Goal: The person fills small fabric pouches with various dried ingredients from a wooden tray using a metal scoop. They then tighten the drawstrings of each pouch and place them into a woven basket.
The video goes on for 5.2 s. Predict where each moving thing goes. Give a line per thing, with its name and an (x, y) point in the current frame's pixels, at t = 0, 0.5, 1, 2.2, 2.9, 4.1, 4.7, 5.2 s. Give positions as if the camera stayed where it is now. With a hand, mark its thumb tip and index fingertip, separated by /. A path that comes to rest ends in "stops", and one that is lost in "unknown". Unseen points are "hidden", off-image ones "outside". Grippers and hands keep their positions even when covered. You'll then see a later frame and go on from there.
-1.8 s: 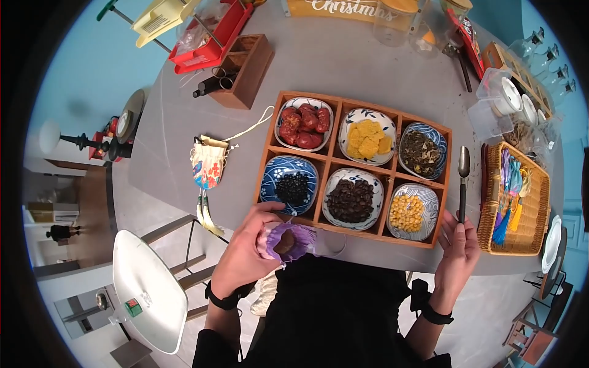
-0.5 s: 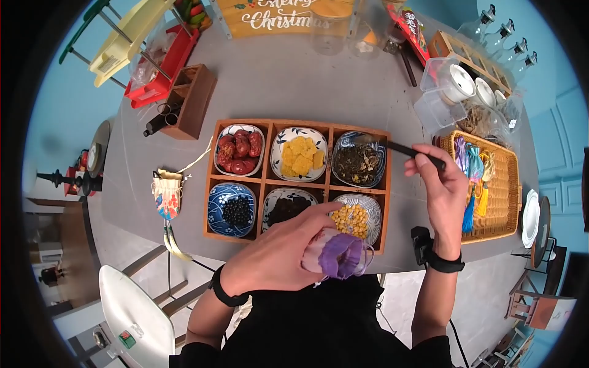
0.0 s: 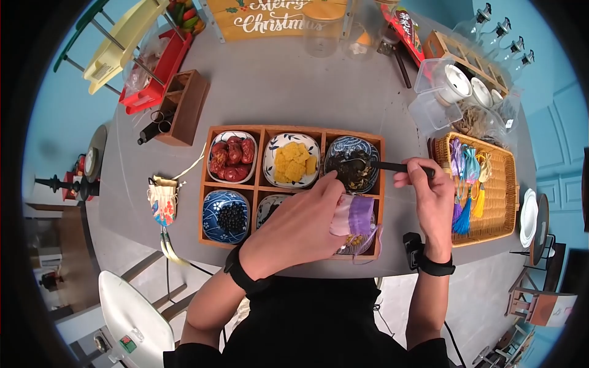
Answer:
purple and pink drawstring pouch: (354, 216) (340, 218) (320, 201) (319, 221) (342, 223) (321, 205) (335, 195) (341, 233)
metal scoop with black handle: (387, 167) (387, 167) (416, 170) (393, 171) (396, 158) (395, 169) (388, 196) (397, 157)
left hand: (340, 235)/(338, 195) (336, 244)/(334, 192) (332, 227)/(318, 184) (321, 242)/(317, 203) (328, 235)/(333, 205) (329, 230)/(321, 192) (344, 222)/(333, 181) (333, 247)/(336, 210)
right hand: (411, 164)/(405, 164) (417, 159)/(403, 165) (463, 168)/(445, 170) (413, 184)/(407, 175) (416, 175)/(408, 163) (438, 164)/(420, 169) (424, 201)/(413, 197) (427, 170)/(416, 160)

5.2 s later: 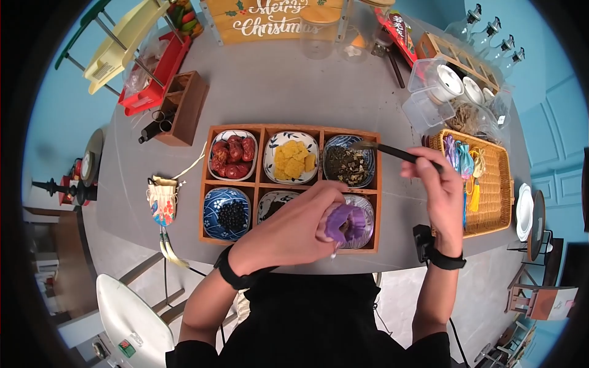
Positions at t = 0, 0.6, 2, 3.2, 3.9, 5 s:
purple and pink drawstring pouch: (343, 224) (350, 208) (327, 198) (322, 234) (339, 196) (214, 190)
metal scoop with black handle: (394, 152) (386, 163) (416, 167) (379, 169) (409, 191) (400, 211)
left hand: (336, 239)/(338, 202) (336, 224)/(339, 192) (334, 225)/(322, 186) (325, 258)/(327, 218) (348, 224)/(333, 182) (239, 217)/(230, 185)
right hand: (423, 161)/(412, 153) (411, 159)/(400, 159) (457, 187)/(445, 178) (407, 159)/(395, 163) (468, 190)/(450, 193) (418, 243)/(423, 235)

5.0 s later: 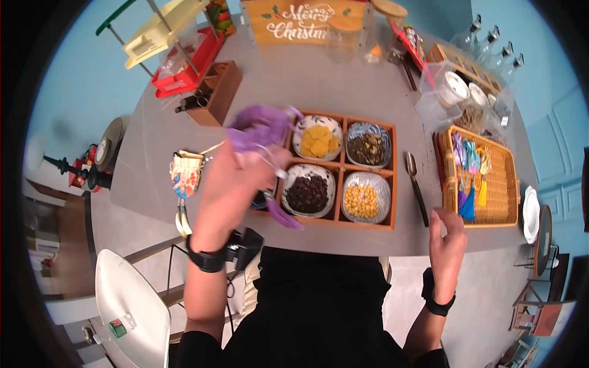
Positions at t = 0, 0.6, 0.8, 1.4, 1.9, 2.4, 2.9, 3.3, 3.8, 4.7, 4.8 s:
purple and pink drawstring pouch: (258, 136) (228, 170) (276, 178) (320, 212) (324, 193) (325, 217) (347, 195) (401, 227) (513, 211) (490, 165) (490, 165)
left hand: (277, 160)/(271, 137) (261, 192)/(244, 165) (307, 203)/(266, 152) (296, 197)/(304, 192) (261, 176)/(281, 176) (341, 187)/(344, 190) (347, 161)/(353, 174) (344, 186)/(351, 166) (205, 185)/(211, 176) (234, 177)/(237, 162) (235, 178)/(236, 162)
right hand: (432, 218)/(436, 212) outside/(267, 350) (304, 252)/(323, 214) (339, 214)/(334, 209) (376, 193)/(368, 178) (367, 169)/(353, 152) (334, 206)/(347, 178) (398, 233)/(405, 225) (511, 201)/(511, 210) (456, 219)/(453, 208) (421, 225)/(423, 212)

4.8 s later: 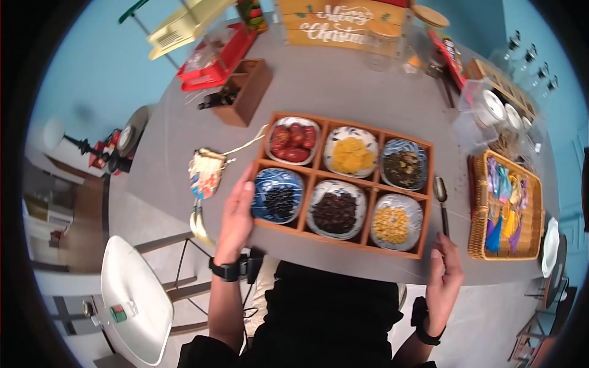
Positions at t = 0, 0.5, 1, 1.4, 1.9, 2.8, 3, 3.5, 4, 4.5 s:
beige pouch with red and blue print: (206, 173) (206, 173) (185, 167) (250, 236) (272, 262) (271, 263) (278, 262) (279, 264) (292, 236) (299, 241)
left hand: (249, 181)/(254, 164) (223, 184)/(220, 171) (182, 187)/(180, 187) (220, 257)/(213, 252) (267, 287)/(247, 236) (274, 285)/(268, 241) (277, 288)/(274, 237) (275, 290)/(278, 242) (289, 267)/(293, 226) (305, 266)/(311, 231)
right hand: (441, 251)/(445, 237) (436, 254)/(440, 243) (434, 263)/(434, 257) (309, 298)/(317, 272) (276, 278)/(280, 270) (336, 253)/(313, 233) (365, 158)/(354, 142) (358, 163)/(354, 146) (351, 147)/(345, 130) (285, 240)/(273, 228)

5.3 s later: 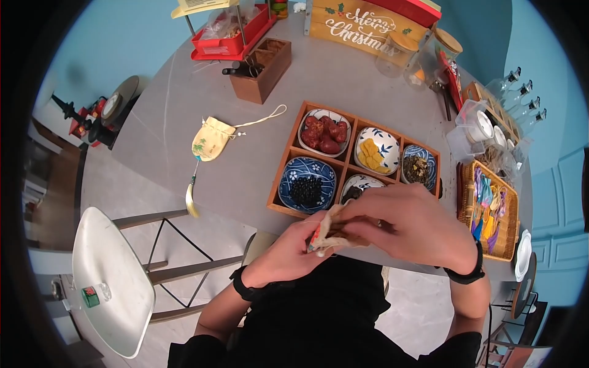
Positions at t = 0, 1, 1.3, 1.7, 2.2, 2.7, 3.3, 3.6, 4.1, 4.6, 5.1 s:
beige pouch with red and blue print: (331, 233) (329, 236) (332, 245) (333, 242) (332, 241) (327, 241) (373, 236) (383, 243) (388, 240) stops
left hand: (337, 252)/(346, 220) (340, 262)/(347, 230) (333, 267)/(339, 233) (334, 262)/(336, 228) (337, 253)/(339, 218) (348, 259)/(350, 218) (362, 238)/(369, 230) (358, 224)/(369, 220) (354, 232)/(351, 232) (350, 233)/(346, 235) (313, 226)/(313, 225)
right hand: (361, 234)/(354, 223) (385, 162)/(374, 153) (382, 153)/(372, 143) (387, 156)/(385, 148) (364, 242)/(363, 228) (358, 250)/(355, 236) (384, 248)/(385, 234) (393, 245)/(393, 243) (407, 239)/(399, 234) (400, 240)/(394, 236) (441, 245)/(431, 248)

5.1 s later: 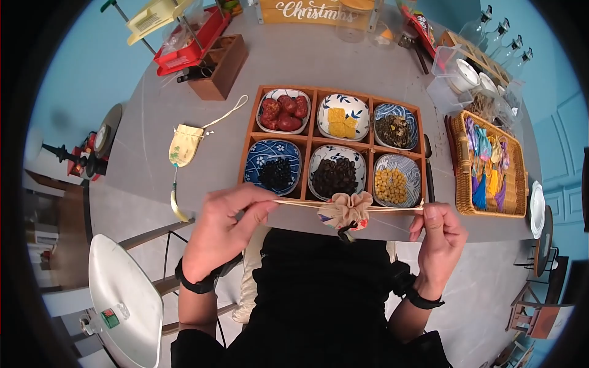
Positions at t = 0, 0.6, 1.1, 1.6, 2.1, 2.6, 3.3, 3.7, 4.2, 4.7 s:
beige pouch with red and blue print: (345, 212) (377, 198) (350, 239) (379, 241) (527, 206) (514, 159) (511, 152) stops
pale yellow pouch with green print: (185, 145) (185, 145) (185, 145) (185, 145) (185, 145) (185, 145) (186, 142) (166, 157) (230, 241) (260, 245)
left hand: (270, 207)/(272, 206) (361, 182)/(356, 189) (325, 196)/(322, 199) (301, 220)/(314, 202) (212, 165)/(219, 168) (212, 163)/(218, 166) (185, 158)/(177, 150) (154, 170)/(156, 172) (199, 230)/(211, 233) (250, 249)/(244, 210)
right hand: (428, 208)/(418, 214) (351, 218)/(365, 172) (334, 254)/(335, 227) (366, 251)/(373, 228) (521, 203)/(520, 208) (513, 151)/(516, 155) (472, 214)/(466, 205) (443, 230)/(435, 221) (241, 279)/(238, 244) (258, 246)/(274, 247)

